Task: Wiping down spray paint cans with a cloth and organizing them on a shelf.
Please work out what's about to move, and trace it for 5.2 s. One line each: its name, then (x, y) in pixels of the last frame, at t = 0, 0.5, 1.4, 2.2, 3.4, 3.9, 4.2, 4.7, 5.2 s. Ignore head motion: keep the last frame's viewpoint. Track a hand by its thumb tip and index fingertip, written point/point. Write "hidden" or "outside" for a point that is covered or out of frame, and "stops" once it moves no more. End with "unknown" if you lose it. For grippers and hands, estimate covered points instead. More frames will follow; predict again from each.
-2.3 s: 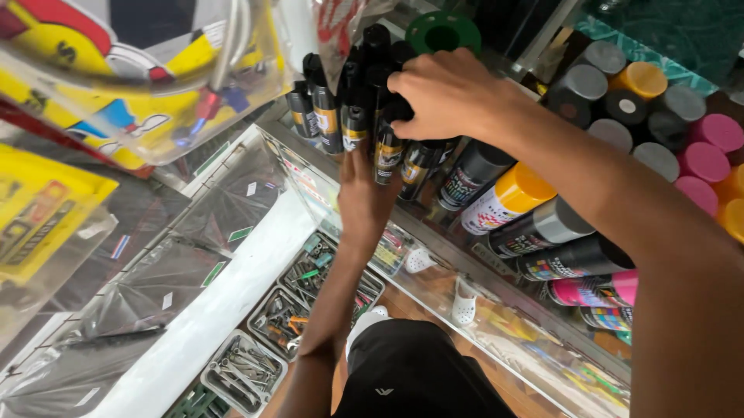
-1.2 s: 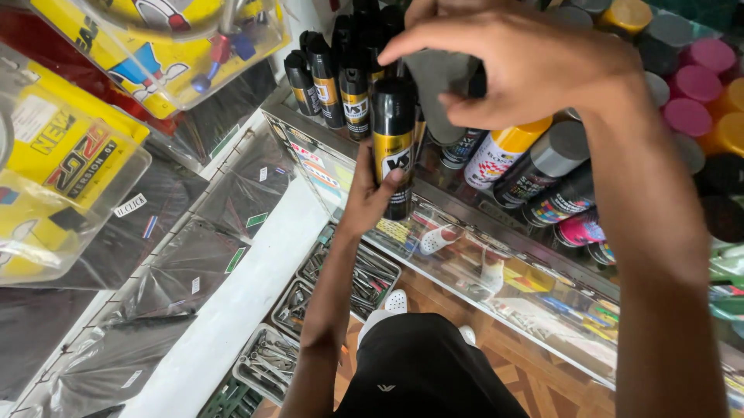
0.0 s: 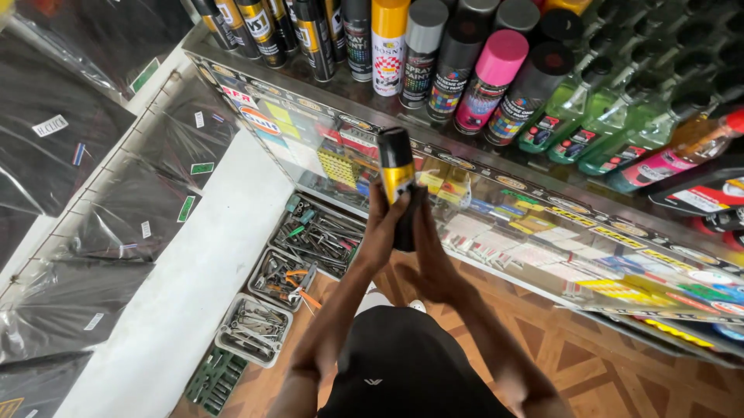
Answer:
black and gold VS1 spray can: (399, 186) (415, 174) (455, 215) (438, 195) (389, 160) (345, 120) (365, 119) (385, 126) (438, 168)
dark grey cloth: (408, 218) (418, 219) (484, 194) (455, 200) (405, 129) (356, 174) (382, 189) (424, 217) (455, 139)
left hand: (406, 199)/(395, 177) (407, 174)/(408, 157) (456, 217)/(456, 193) (441, 195)/(427, 182) (385, 143)/(393, 134) (362, 130)/(339, 101) (374, 134)/(362, 99) (391, 130)/(386, 103) (437, 167)/(436, 132)
right hand: (387, 263)/(410, 202) (400, 288)/(426, 225) (449, 236)/(500, 181) (420, 250)/(468, 179) (381, 180)/(396, 128) (354, 198)/(360, 152) (385, 207)/(390, 176) (429, 223)/(424, 207) (428, 182)/(465, 132)

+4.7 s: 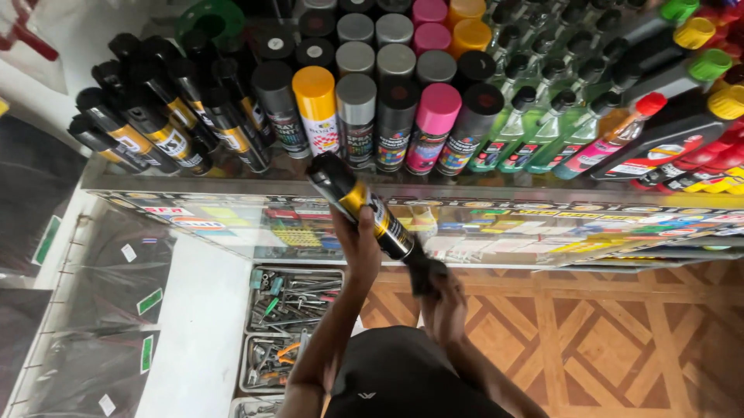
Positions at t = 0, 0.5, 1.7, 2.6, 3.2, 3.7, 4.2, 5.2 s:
black and gold VS1 spray can: (362, 209) (423, 226) (350, 224) (370, 251) (343, 248) (297, 229) (263, 231) (208, 200)
dark grey cloth: (425, 274) (432, 198) (395, 256) (392, 210) (362, 207) (319, 196) (268, 213) (281, 194)
left hand: (371, 212)/(352, 185) (423, 227)/(407, 193) (382, 227)/(351, 209) (388, 258)/(380, 243) (363, 254)/(353, 229) (318, 234)/(298, 204) (276, 222)/(263, 201) (241, 206)/(199, 181)
right hand: (433, 278)/(421, 264) (421, 244)/(440, 190) (415, 259)/(384, 238) (378, 246)/(377, 208) (347, 247)/(334, 207) (313, 247)/(304, 211) (257, 246)/(248, 216) (277, 189)/(279, 187)

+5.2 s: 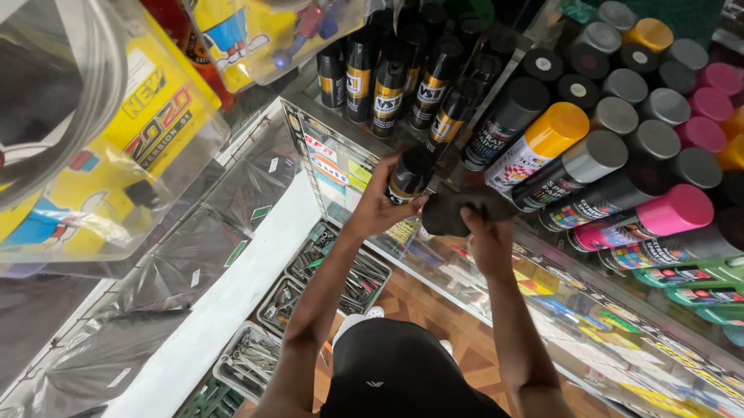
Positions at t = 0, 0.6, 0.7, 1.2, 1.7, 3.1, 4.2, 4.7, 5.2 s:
black and gold VS1 spray can: (407, 180) (424, 161) (427, 155) (420, 115) (425, 105) (424, 108) (418, 117) stops
black and gold VS1 spray can: (434, 86) (434, 86) (434, 86) (434, 86) (434, 86) (434, 86) (463, 38) (505, 21) (498, 159)
dark grey cloth: (463, 211) (469, 144) (469, 135) (520, 66) (518, 22) (490, 15) (488, 31) (574, 25) (571, 169)
left hand: (428, 202)/(413, 160) (432, 179)/(407, 145) (437, 174)/(410, 135) (434, 137)/(411, 94) (434, 128)/(414, 88) (423, 140)/(405, 109) (421, 144)/(406, 118) (425, 148)/(404, 116) (477, 208)/(486, 157)
right hand: (462, 204)/(466, 205) (413, 166)/(433, 136) (421, 164)/(433, 136) (483, 85)/(497, 65) (504, 31)/(512, 24) (488, 32)/(505, 1) (503, 31)/(472, 8) (575, 10)/(614, 22) (539, 167)/(531, 105)

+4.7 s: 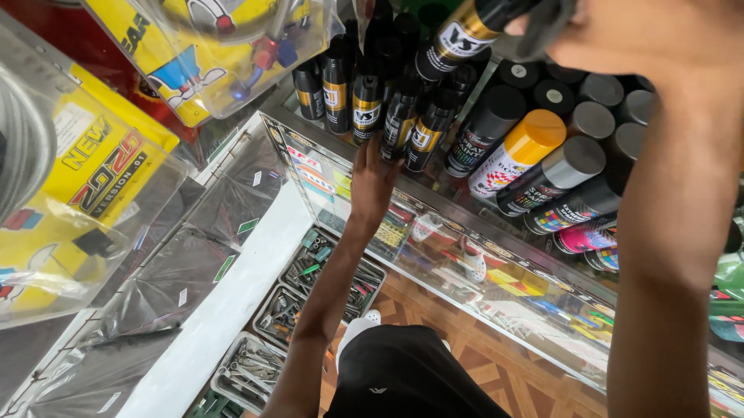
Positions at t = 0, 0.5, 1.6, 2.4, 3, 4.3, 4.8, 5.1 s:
black and gold VS1 spray can: (467, 33) (474, 184) (507, 329) (498, 328) (451, 303) (474, 316) (482, 322) (463, 308)
dark grey cloth: (537, 33) (540, 194) (518, 381) (507, 374) (458, 368) (482, 308) (485, 302) (467, 350)
left hand: (402, 162)/(377, 131) (454, 227)/(458, 176) (510, 336)/(485, 301) (503, 339)/(479, 314) (461, 309)/(429, 275) (467, 312)/(448, 286) (482, 314)/(468, 282) (466, 307)/(439, 273)
right hand: (537, 18)/(578, 27) (508, 192)/(493, 131) (533, 412)/(522, 324) (483, 402)/(500, 345) (445, 404)/(463, 328) (452, 349)/(490, 273) (458, 338)/(494, 273) (455, 400)/(473, 323)

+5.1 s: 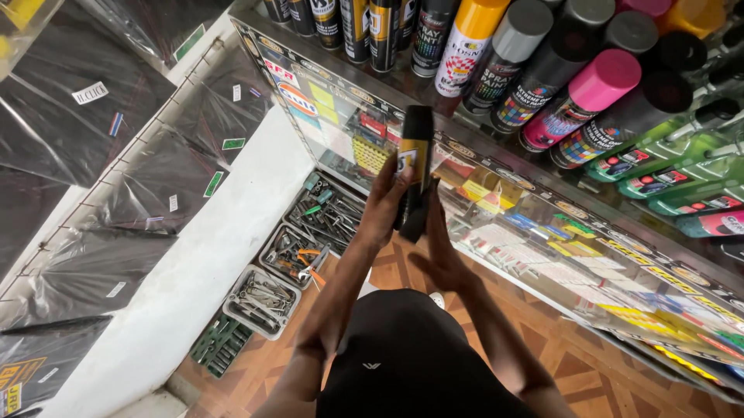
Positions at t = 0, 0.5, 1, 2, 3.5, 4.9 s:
black and gold VS1 spray can: (412, 166) (403, 163) (404, 168) (415, 175) (396, 154) (435, 207)
dark grey cloth: (418, 211) (413, 215) (411, 218) (432, 153) (444, 228) (426, 168)
left hand: (413, 164)/(399, 149) (405, 160)/(400, 141) (408, 167)/(403, 157) (420, 178)/(409, 164) (417, 156)/(403, 146) (452, 224)/(438, 196)
right hand: (404, 255)/(426, 188) (398, 265)/(421, 200) (394, 264)/(412, 200) (400, 230)/(422, 157) (452, 260)/(439, 226) (455, 208)/(453, 170)

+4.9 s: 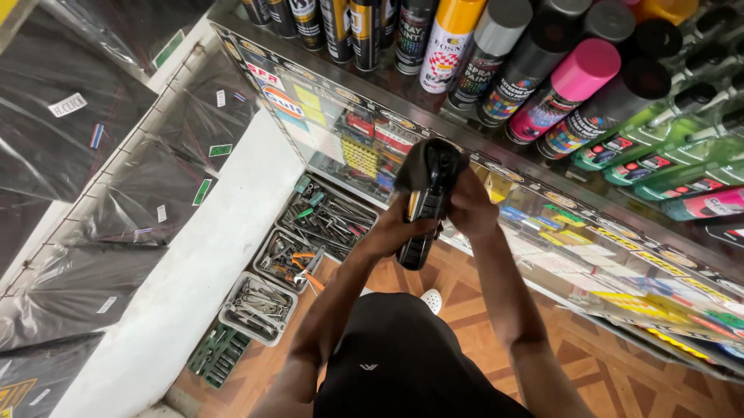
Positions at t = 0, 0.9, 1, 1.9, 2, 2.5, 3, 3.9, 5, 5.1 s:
black and gold VS1 spray can: (427, 204) (432, 197) (436, 206) (422, 189) (422, 194) (389, 179) (360, 166) (397, 143) (454, 149) (459, 149)
dark grey cloth: (416, 166) (435, 211) (431, 172) (476, 193) (473, 192) (420, 152) (383, 184) (438, 191) (531, 143) (530, 129)
left hand: (444, 222)/(429, 193) (438, 239)/(410, 198) (437, 251)/(418, 206) (421, 218)/(404, 185) (420, 215)/(403, 185) (397, 210)/(381, 179) (366, 190)/(359, 153) (417, 164)/(385, 130) (473, 166)/(435, 146) (476, 162)/(439, 141)
right hand: (447, 205)/(443, 167) (417, 235)/(444, 195) (432, 221)/(446, 189) (414, 194)/(440, 160) (410, 196)/(434, 154) (376, 184)/(384, 131) (360, 181)/(369, 157) (424, 197)/(421, 191) (489, 171)/(505, 146) (488, 164)/(512, 125)

